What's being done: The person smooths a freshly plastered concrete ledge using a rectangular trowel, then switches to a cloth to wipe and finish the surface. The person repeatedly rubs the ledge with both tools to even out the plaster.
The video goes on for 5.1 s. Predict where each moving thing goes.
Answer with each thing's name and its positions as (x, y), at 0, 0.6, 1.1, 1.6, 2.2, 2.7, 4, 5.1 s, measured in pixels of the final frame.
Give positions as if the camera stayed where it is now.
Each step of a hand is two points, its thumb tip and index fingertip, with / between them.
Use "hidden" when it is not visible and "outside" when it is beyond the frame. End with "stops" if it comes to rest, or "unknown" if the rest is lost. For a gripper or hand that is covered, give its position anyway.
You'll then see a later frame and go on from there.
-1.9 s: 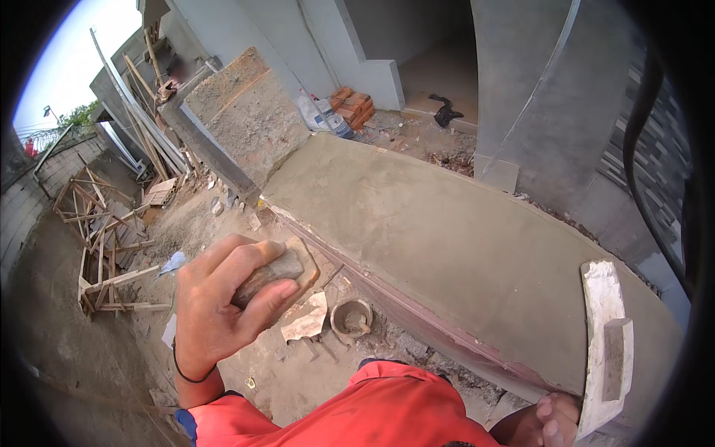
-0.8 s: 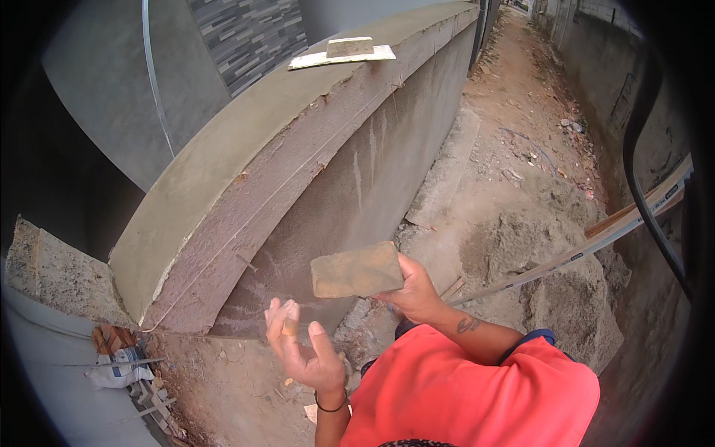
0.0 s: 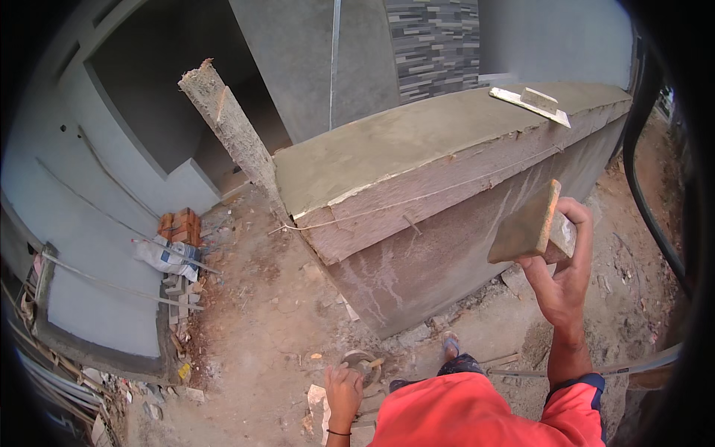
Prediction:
wooden hand float with block handle: (532, 227) (332, 129) (300, 139) (305, 157) (331, 124) (315, 176) (380, 137) (368, 139)
left hand: (362, 376)/(358, 375) (346, 264)/(284, 260) (352, 265)/(293, 266) (352, 266)/(299, 263) (309, 315)/(279, 314) (323, 380)/(294, 381) (344, 252)/(265, 240) (370, 230)/(290, 212)
right hand: (522, 253)/(549, 204) (325, 134)/(318, 117) (297, 147)/(283, 134) (302, 162)/(288, 145) (320, 138)/(314, 117) (312, 185)/(296, 164) (369, 142)/(381, 119) (358, 144)/(385, 117)

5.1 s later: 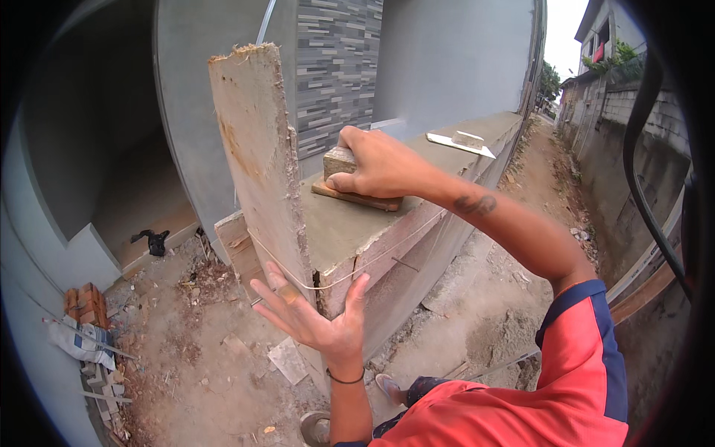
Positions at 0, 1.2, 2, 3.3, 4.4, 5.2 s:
wooden hand float with block handle: (351, 183) (368, 192) (340, 160) (372, 191) (387, 164) (333, 189)
right hand: (345, 189)/(364, 162) (352, 192)/(370, 161) (335, 165)/(350, 140) (354, 182)/(372, 152) (358, 169)/(373, 152) (341, 187)/(357, 160)

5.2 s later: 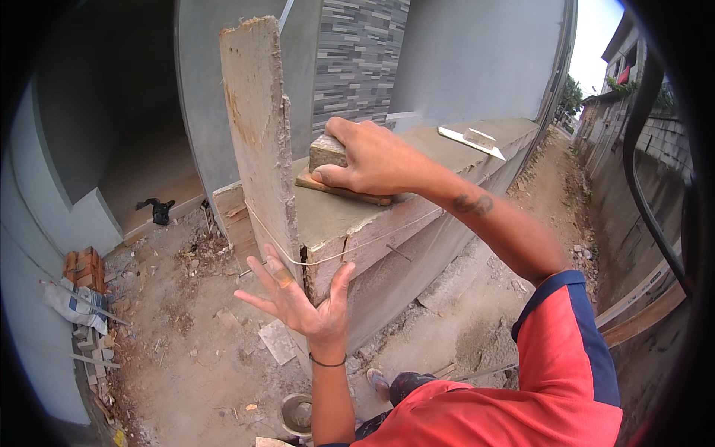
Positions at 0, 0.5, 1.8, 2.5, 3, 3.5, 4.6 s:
wooden hand float with block handle: (335, 173) (404, 193) (339, 206) (291, 164) (292, 180) (331, 216) (380, 200)
left hand: (352, 264)/(270, 255) (349, 264)/(271, 255) (347, 276)/(268, 276) (335, 281)/(267, 282) (334, 282)/(270, 282) (338, 277)/(270, 276) (344, 267)/(270, 264)
right hand: (342, 171)/(362, 147) (381, 184)/(392, 155) (389, 213)/(341, 211) (294, 176)/(274, 159) (294, 191)/(274, 177) (347, 237)/(311, 209) (359, 208)/(347, 174)

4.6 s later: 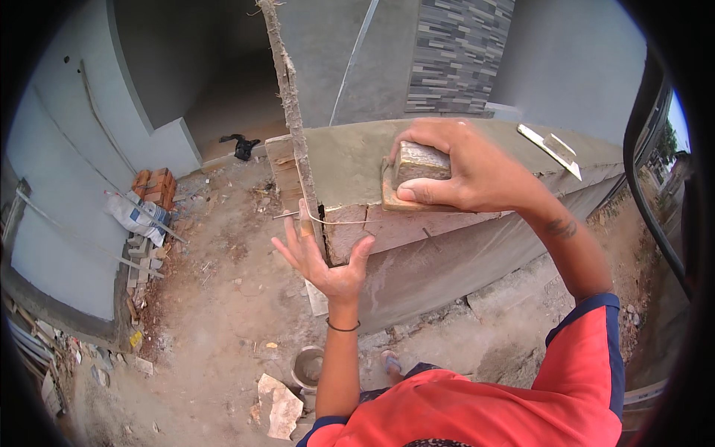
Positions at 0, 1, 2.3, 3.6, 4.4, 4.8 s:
wooden hand float with block handle: (419, 179) (409, 167) (376, 134) (331, 373) (319, 377) (335, 400)
left hand: (376, 237)/(304, 215) (381, 236)/(311, 206) (380, 240)/(308, 209) (345, 434)/(337, 438) (325, 400)/(319, 399) (283, 355)/(276, 345)
right hand: (391, 181)/(394, 145) (376, 167)/(402, 140) (350, 130)/(378, 108) (323, 367)/(327, 368) (312, 372)/(314, 376) (334, 396)/(325, 393)

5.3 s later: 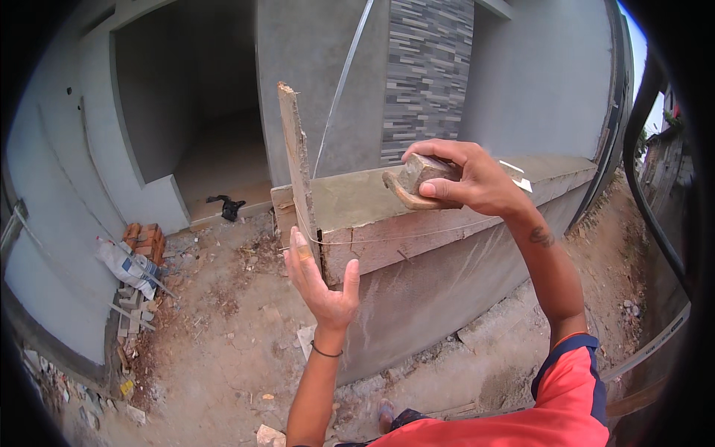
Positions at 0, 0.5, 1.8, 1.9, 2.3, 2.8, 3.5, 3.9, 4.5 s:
wooden hand float with block handle: (422, 184) (389, 174) (357, 187) (387, 201) (399, 228) (372, 200) (365, 189) (365, 173) (395, 186)
left hand: (352, 263)/(298, 236) (350, 257)/(296, 243) (353, 259)/(304, 244) (353, 260)/(304, 244) (351, 259)/(304, 244) (369, 253)/(300, 232) stops
right hand: (423, 193)/(411, 160) (387, 182)/(364, 167) (363, 185)/(350, 179) (381, 205)/(358, 192) (408, 230)/(384, 208) (367, 209)/(369, 181) (360, 195)/(379, 176) (361, 181)/(377, 161) (363, 184)/(384, 163)

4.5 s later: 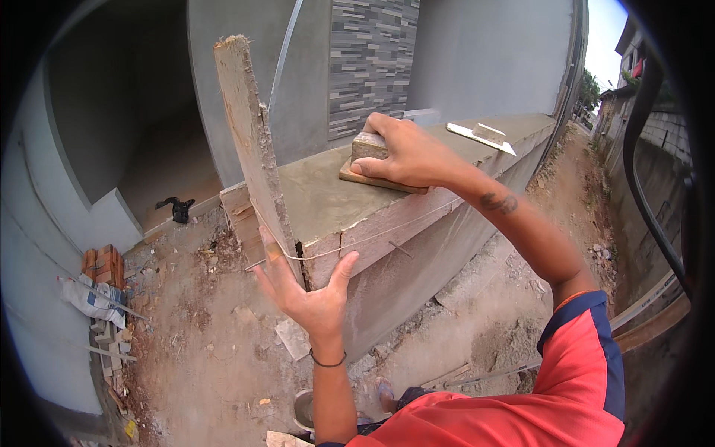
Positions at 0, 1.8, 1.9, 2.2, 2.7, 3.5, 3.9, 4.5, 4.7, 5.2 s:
wooden hand float with block handle: (377, 164) (293, 193) (295, 190) (303, 200) (317, 157) (351, 162) (481, 352) (420, 353) (421, 337) (419, 338)
left hand: (356, 254)/(270, 235) (345, 255)/(275, 242) (345, 254)/(274, 242) (344, 254)/(274, 240) (346, 253)/(273, 244) (348, 254)/(273, 235) (348, 252)/(277, 237) (320, 297)/(277, 278) (369, 238)/(316, 192) (357, 219)/(298, 180)
right hand: (338, 167)/(358, 138) (293, 207)/(274, 182) (294, 207)/(275, 181) (302, 218)/(284, 190) (300, 167)/(296, 144) (336, 167)/(343, 150) (502, 361)/(467, 339) (412, 348)/(402, 359) (411, 332)/(401, 341) (410, 330)/(401, 339)

